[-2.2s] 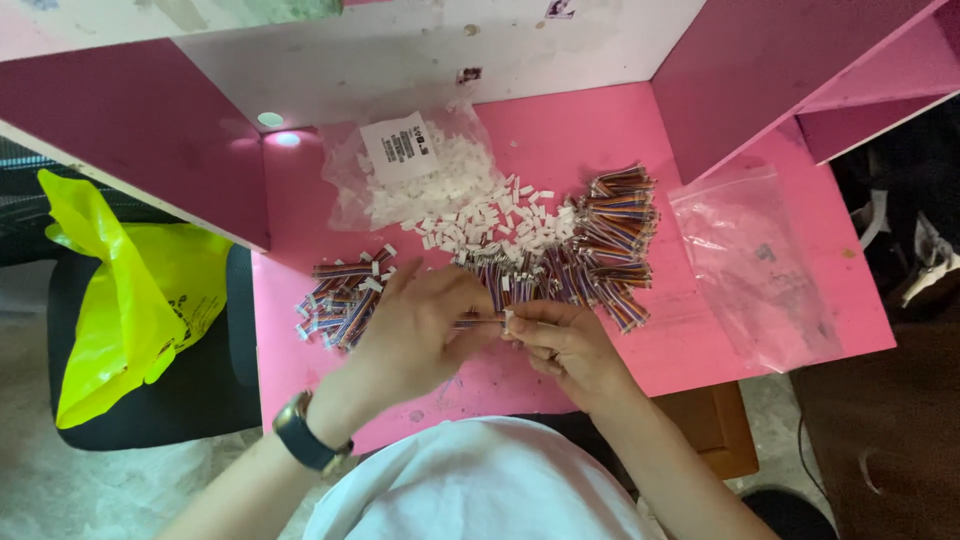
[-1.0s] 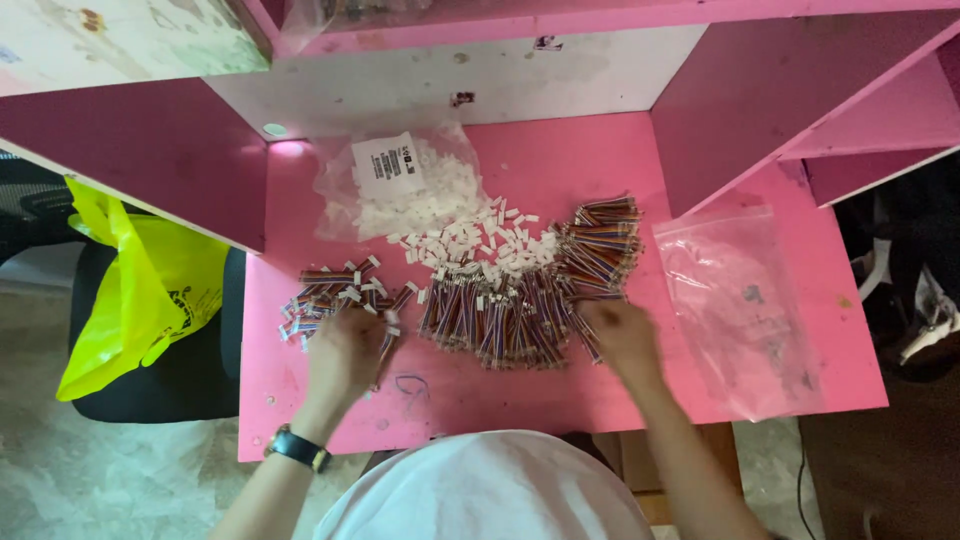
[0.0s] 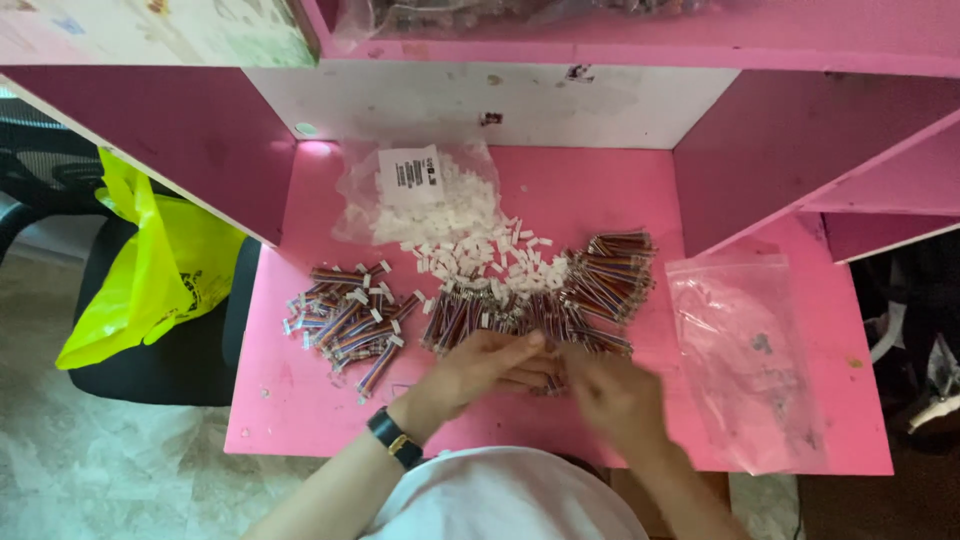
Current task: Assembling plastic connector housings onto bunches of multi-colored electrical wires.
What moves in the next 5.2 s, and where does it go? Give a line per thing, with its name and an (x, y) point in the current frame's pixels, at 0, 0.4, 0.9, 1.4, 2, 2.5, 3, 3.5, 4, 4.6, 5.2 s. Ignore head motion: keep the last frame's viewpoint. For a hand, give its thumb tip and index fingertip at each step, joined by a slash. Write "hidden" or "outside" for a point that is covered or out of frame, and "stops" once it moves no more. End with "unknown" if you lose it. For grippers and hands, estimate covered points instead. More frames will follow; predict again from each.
multi-colored wire bunch: (552, 348) (491, 318) (474, 357) (493, 398) (457, 362) (456, 390) (459, 394) (459, 391) (437, 390) stops
white connector housing: hidden hidden hidden hidden (477, 314) (489, 353) (505, 370) (503, 377) (497, 359) stops
left hand: (535, 341)/(556, 356) (505, 343)/(517, 354) (482, 335)/(502, 342) (526, 369)/(501, 408) (470, 329)/(479, 324) (474, 372)/(485, 375) (484, 393)/(496, 388) (482, 394)/(496, 389) (470, 376)/(479, 379) stops
right hand: (581, 369)/(567, 343) (510, 370)/(505, 382) (533, 349)/(512, 347) (519, 337)/(499, 340) (515, 330)/(496, 306) (515, 346)/(495, 330) (517, 358)/(502, 348) (498, 369)/(485, 364) (514, 358)/(493, 345) (510, 362)/(491, 346) (506, 364)/(490, 342)

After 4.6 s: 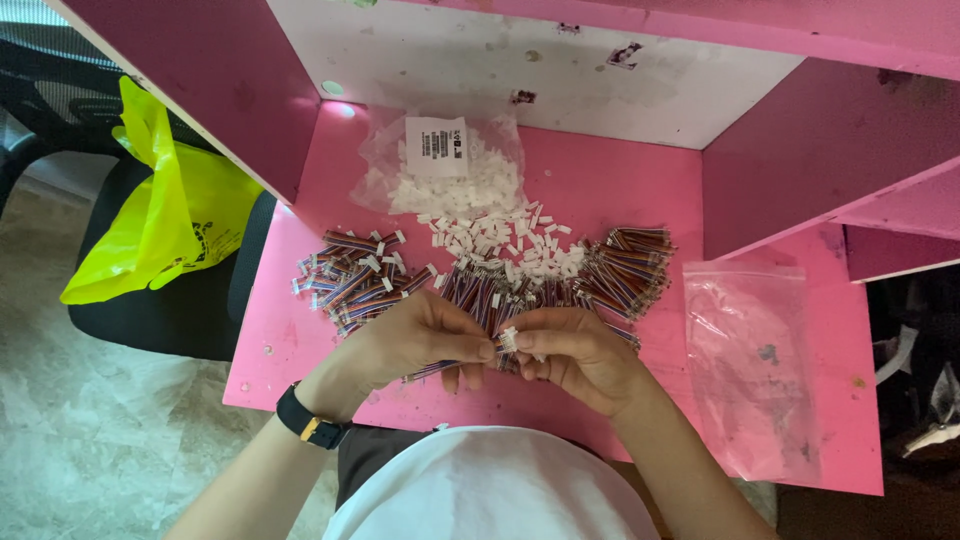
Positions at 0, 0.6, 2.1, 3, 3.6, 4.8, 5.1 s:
multi-colored wire bunch: (447, 363) (448, 360) (473, 335) (475, 335) (478, 332) stops
left hand: (488, 353)/(492, 356) (486, 352)/(491, 354) (474, 340)/(480, 358) (483, 344)/(486, 361) (479, 346)/(477, 348) (468, 342)/(473, 357) (470, 332)/(478, 348)
right hand: (526, 343)/(508, 325) (522, 345)/(506, 322) (507, 340)/(501, 325) (500, 348)/(496, 336) (508, 339)/(500, 331) (493, 343)/(488, 330) (507, 336)/(499, 322)

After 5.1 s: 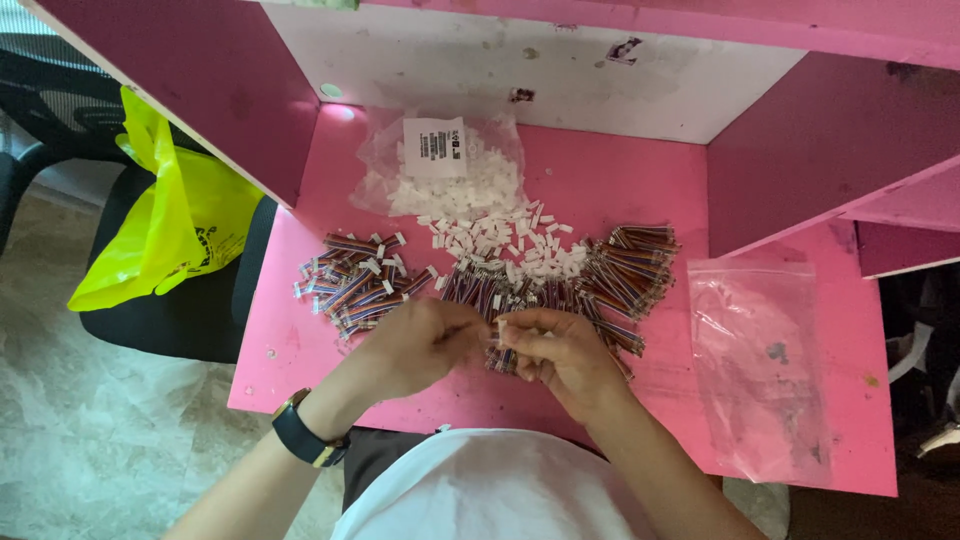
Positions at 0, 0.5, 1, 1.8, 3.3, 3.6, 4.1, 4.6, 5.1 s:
multi-colored wire bunch: (474, 328) (489, 314) (490, 315) hidden hidden hidden hidden hidden hidden
multi-colored wire bunch: hidden hidden hidden (608, 360) (497, 318) (511, 370) (503, 372) (480, 354) (477, 376)
white connector housing: hidden hidden hidden hidden hidden hidden hidden (513, 313) (524, 350)
left hand: (469, 336)/(478, 351) (486, 331)/(481, 329) (493, 328)/(490, 331) (401, 294)/(394, 283) (488, 292)/(517, 288) (532, 352)/(537, 369) (522, 340)/(532, 354) (505, 329)/(519, 327) (507, 366)/(522, 362)
right hand: (508, 338)/(500, 323) (514, 322)/(506, 308) (512, 325)/(506, 311) (622, 386)/(619, 378) (512, 371)/(504, 380) (552, 308)/(524, 313) (532, 306)/(528, 315) (549, 333)/(528, 304) (534, 360)/(514, 317)

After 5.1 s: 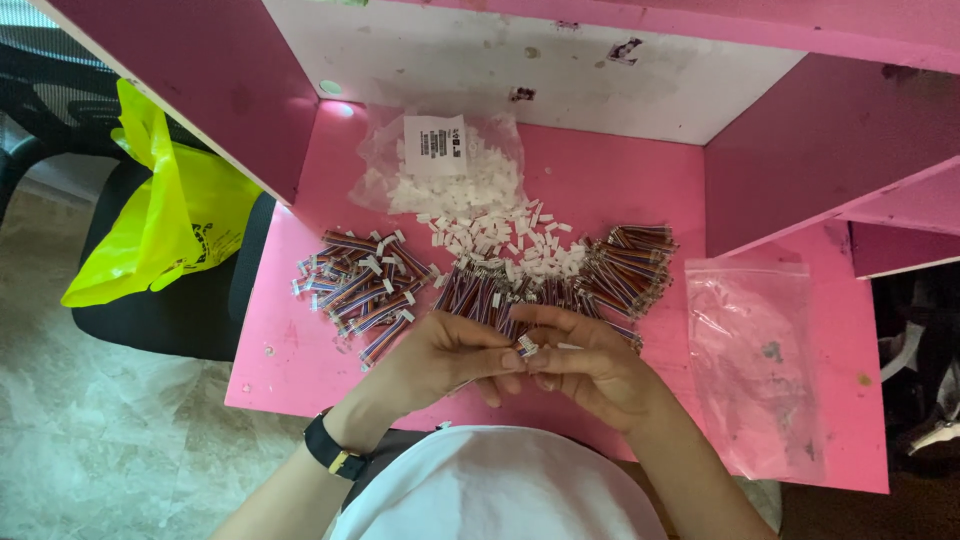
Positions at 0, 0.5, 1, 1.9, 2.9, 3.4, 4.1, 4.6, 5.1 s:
multi-colored wire bunch: (480, 372) (468, 381) (462, 377) (464, 369) (487, 355) (499, 356) (483, 340) (488, 336) (401, 297)
white connector housing: (526, 347) (527, 356) (525, 355) (523, 356) (519, 341) (522, 339) (508, 344) (512, 337) (458, 307)
left hand: (510, 362)/(524, 358) (502, 377)/(509, 378) (502, 367)/(507, 374) (501, 365)/(503, 369) (501, 334)/(501, 354) (509, 337)/(510, 368) (487, 364)/(481, 371) (487, 340)/(487, 362) (411, 305)/(412, 270)
right hand: (536, 356)/(516, 314) (544, 356)/(525, 340) (541, 359)/(521, 340) (541, 357)/(524, 340) (524, 347)/(514, 331) (526, 346)/(516, 330) (508, 353)/(505, 336) (520, 342)/(510, 327) (622, 352)/(627, 335)

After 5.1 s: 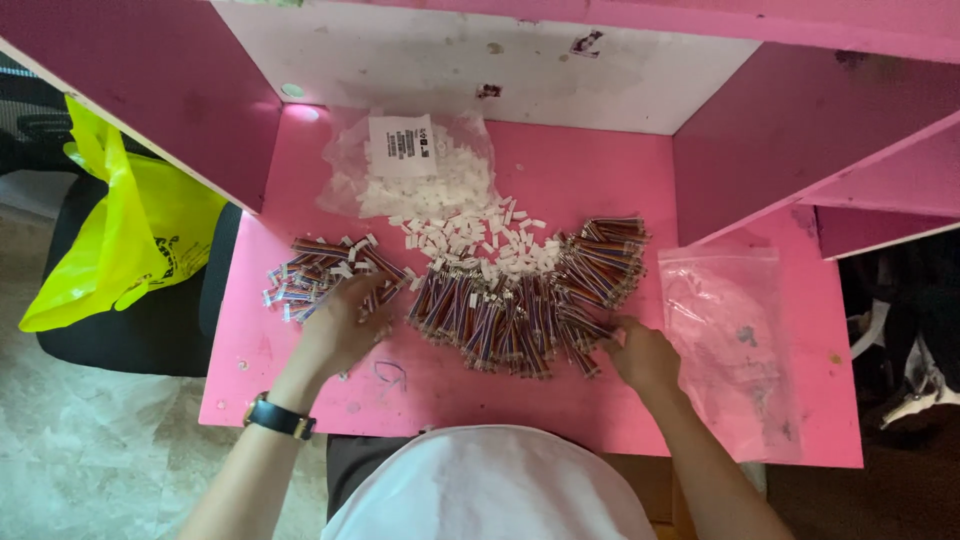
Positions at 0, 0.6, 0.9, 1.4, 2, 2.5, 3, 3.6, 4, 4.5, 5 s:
white connector housing: (433, 312) (365, 280) stops
multi-colored wire bunch: (591, 326) (549, 302) (484, 302) (466, 330) (466, 381) (438, 360) (444, 387) (431, 378) (428, 381) (430, 377) (454, 353)
white connector housing: hidden hidden hidden hidden hidden (481, 318) (503, 358) (497, 350) (493, 352) (491, 353) (483, 350)
left hand: (387, 312)/(387, 276) (524, 332)/(527, 348) (494, 315)/(516, 322) (468, 296)/(487, 293) (504, 349)/(500, 367) (466, 334)/(478, 331) (486, 376)/(497, 377) (472, 364)/(483, 368) (471, 370)/(479, 373) (473, 373)/(478, 371) (470, 356)/(479, 370)
right hand: (604, 345)/(609, 328) (577, 325)/(580, 319) (525, 345)/(527, 340) (492, 368)/(502, 400) (495, 315)/(493, 324) (516, 329)/(501, 306) (510, 351)/(487, 313) (519, 352)/(498, 332) (512, 350)/(498, 331) (508, 353)/(496, 336) (489, 359)/(487, 340)

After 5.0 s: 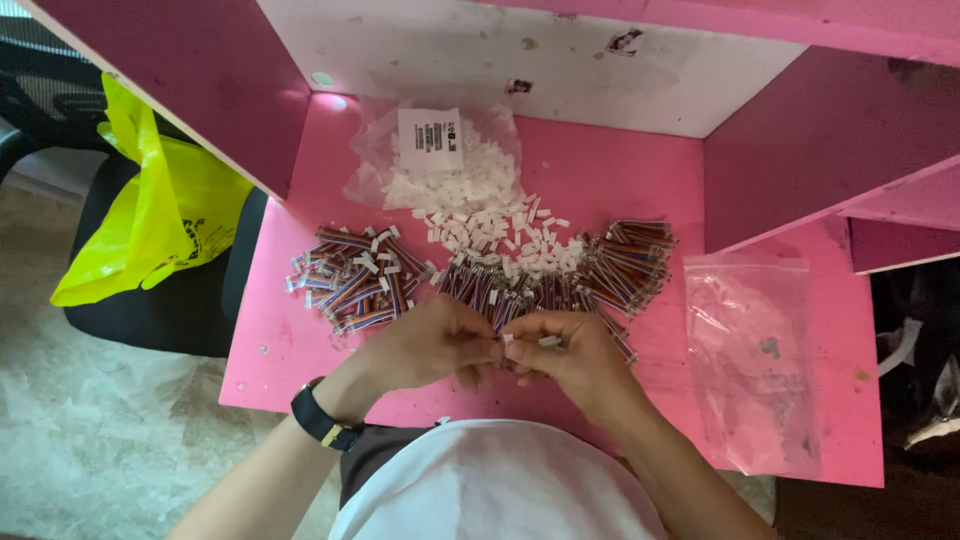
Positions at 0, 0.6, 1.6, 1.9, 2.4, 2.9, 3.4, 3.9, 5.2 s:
multi-colored wire bunch: (480, 345) (479, 340) (396, 303) stops
white connector housing: (507, 343) (506, 337) hidden hidden (395, 273) stops
multi-colored wire bunch: hidden hidden (605, 338) (600, 331) (534, 301) (510, 336) (509, 366) (483, 354) (483, 380)
white connector housing: hidden hidden hidden hidden hidden hidden hidden (514, 306) (516, 365)
left hand: (493, 349)/(500, 363) (489, 347)/(492, 371) (400, 294)/(397, 257) (457, 305)/(457, 278) (538, 328)/(548, 335) (518, 316)/(532, 325) (525, 350)/(541, 358) (505, 321)/(516, 324) (496, 384)/(507, 379)
right hand: (511, 353)/(508, 334) (508, 346)/(503, 330) (635, 354)/(638, 346) (596, 345)/(609, 333) (546, 339)/(543, 348) (563, 313)/(548, 329) (536, 304)/(532, 331) (537, 293)/(519, 315) (522, 369)/(511, 353)

